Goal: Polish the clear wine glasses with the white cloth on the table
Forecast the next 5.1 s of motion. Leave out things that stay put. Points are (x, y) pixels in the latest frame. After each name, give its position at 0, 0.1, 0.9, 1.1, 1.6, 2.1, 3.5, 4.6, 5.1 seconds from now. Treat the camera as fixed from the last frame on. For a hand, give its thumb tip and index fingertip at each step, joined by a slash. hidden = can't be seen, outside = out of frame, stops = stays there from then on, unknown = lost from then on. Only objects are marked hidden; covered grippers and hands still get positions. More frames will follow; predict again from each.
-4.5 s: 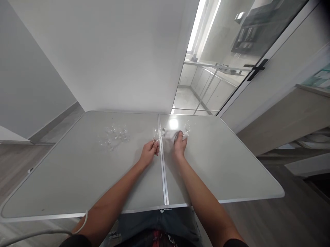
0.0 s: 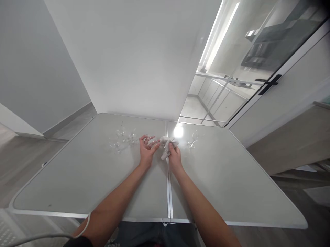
white cloth: (167, 146) (166, 147) (167, 151) (167, 150) (168, 149) (164, 151) (210, 148) (139, 137) (178, 150)
clear wine glass: (153, 142) (154, 143) (156, 146) (157, 146) (155, 146) (155, 147) (205, 143) stops
clear wine glass: (132, 137) (132, 137) (132, 137) (132, 137) (132, 137) (132, 137) (132, 137) (131, 138) (160, 144)
left hand: (158, 144)/(148, 137) (160, 145)/(149, 138) (164, 148)/(154, 141) (163, 147)/(153, 141) (162, 147)/(151, 140) (162, 148)/(153, 139) (163, 148)/(164, 151) unknown
right hand: (170, 143)/(166, 143) (165, 145)/(165, 144) (164, 148)/(163, 147) (164, 147)/(165, 147) (166, 149)/(169, 152) (162, 157)/(161, 146) (206, 146)/(207, 145) (138, 137)/(138, 137) (174, 144)/(174, 147)

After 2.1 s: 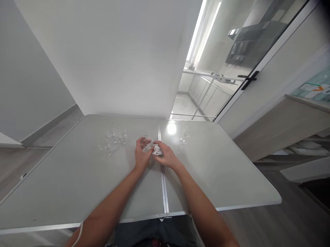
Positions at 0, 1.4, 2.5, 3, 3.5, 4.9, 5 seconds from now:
white cloth: (157, 150) (201, 142) (131, 137) (170, 147) (163, 154) stops
clear wine glass: (148, 146) (196, 138) stops
clear wine glass: (124, 138) (124, 138) (122, 140) (152, 143) (146, 148) (146, 146) (146, 145)
left hand: (155, 146)/(146, 139) (156, 146)/(157, 149) unknown
right hand: (156, 155)/(153, 145) (197, 141)/(199, 140) (130, 138)/(130, 138) (166, 142)/(167, 145) (164, 145)/(162, 147) (175, 140)/(172, 143) (176, 140)/(174, 143)

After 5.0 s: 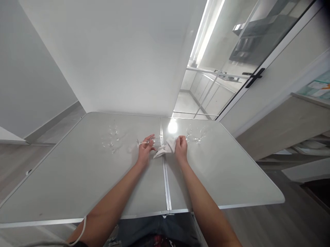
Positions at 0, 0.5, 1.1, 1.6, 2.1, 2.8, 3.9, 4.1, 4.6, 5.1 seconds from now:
white cloth: (164, 150) (163, 153) (165, 144) (164, 142) (165, 147) (161, 146) (172, 142) (169, 141) (177, 140) (174, 141)
clear wine glass: (149, 143) (151, 143) (157, 143) (156, 143) (157, 147) (157, 146) (163, 143) (163, 143) (170, 142) (171, 142)
left hand: (152, 140)/(153, 135) (153, 140)/(154, 135) (155, 142)/(157, 138) (154, 142)/(155, 137) (156, 142)/(158, 147) (156, 143)/(155, 146) (163, 148)/(160, 144) (161, 147)/(159, 142) (160, 146)/(164, 142) (167, 149)/(168, 154)
right hand: (179, 138)/(177, 141) (168, 144)/(173, 147) (166, 144)/(167, 144) (168, 142)/(166, 136) (162, 153)/(159, 143) (166, 148)/(162, 137) (170, 142)/(173, 136) (169, 144)/(170, 135) (179, 138)/(182, 135) unknown

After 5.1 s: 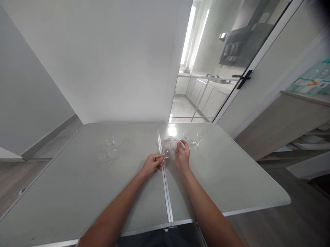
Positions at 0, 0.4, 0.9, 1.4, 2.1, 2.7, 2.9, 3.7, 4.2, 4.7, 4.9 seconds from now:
white cloth: (171, 147) (169, 148) (162, 147) (164, 148) (165, 150) (155, 152) (156, 153) (154, 166) (161, 164) (168, 161) (161, 158)
clear wine glass: (168, 149) (164, 148) (166, 151) (166, 154) (167, 153) (158, 150) (159, 148) (152, 151) (154, 149) stops
left hand: (164, 156)/(166, 160) (160, 154)/(164, 157) (162, 155)/(163, 161) (163, 157)/(164, 164) (164, 158)/(163, 165) (158, 155)/(157, 162) (158, 156)/(160, 159) (148, 151)/(150, 144) (150, 145)/(154, 142) (151, 145)/(156, 140) (154, 145)/(154, 140)

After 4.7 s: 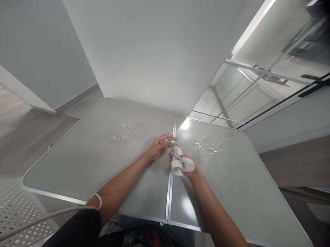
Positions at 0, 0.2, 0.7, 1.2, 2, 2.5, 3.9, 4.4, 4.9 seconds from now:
white cloth: (180, 163) (173, 156) (179, 146) (181, 148) (187, 150) (192, 160) (237, 176) (144, 160) (140, 153)
clear wine glass: (170, 143) (168, 142) (166, 140) (167, 141) (168, 141) (169, 147) (237, 153) stops
clear wine glass: (119, 139) (119, 139) (119, 139) (119, 139) (119, 139) (119, 139) (119, 139) (119, 139) (135, 135)
left hand: (167, 142)/(172, 137) (170, 143)/(171, 135) (174, 145)/(166, 134) (175, 147)/(169, 136) (174, 144)/(168, 134) (176, 157)/(176, 140) (170, 141)/(172, 150) (165, 137)/(168, 147) (155, 132)/(158, 139)
right hand: (174, 153)/(171, 156) (173, 152)/(171, 152) (185, 143)/(181, 142) (180, 146)/(179, 144) (189, 153)/(186, 151) (174, 152)/(173, 152) (236, 161)/(243, 165) (128, 156)/(129, 140) (141, 137)/(142, 140)

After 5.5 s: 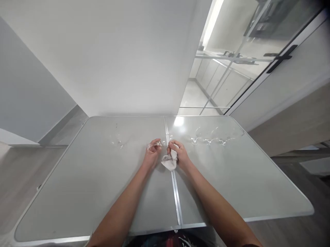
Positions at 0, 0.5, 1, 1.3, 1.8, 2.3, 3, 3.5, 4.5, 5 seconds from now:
white cloth: (170, 161) (173, 145) (170, 144) (164, 149) (168, 146) (167, 147) (183, 144) (179, 143) (172, 140) (171, 144)
clear wine glass: (160, 144) (155, 143) (161, 146) (159, 148) (162, 145) (162, 146) (176, 149) (174, 147) (172, 145) (167, 148)
left hand: (159, 146)/(158, 140) (151, 142)/(153, 137) (163, 146)/(162, 141) (157, 143)/(159, 148) (158, 144)/(160, 142) (157, 143)/(160, 141) (166, 149)/(174, 153) (172, 154)/(171, 156) (169, 151)/(168, 156) (168, 159)/(164, 160)
right hand: (169, 144)/(170, 148) (178, 140)/(179, 138) (174, 144)/(176, 133) (165, 159)/(162, 142) (175, 144)/(172, 134) (173, 147)/(171, 135) (183, 147)/(181, 135) (183, 140)/(178, 135) (185, 138)/(174, 137) (167, 156)/(166, 158)

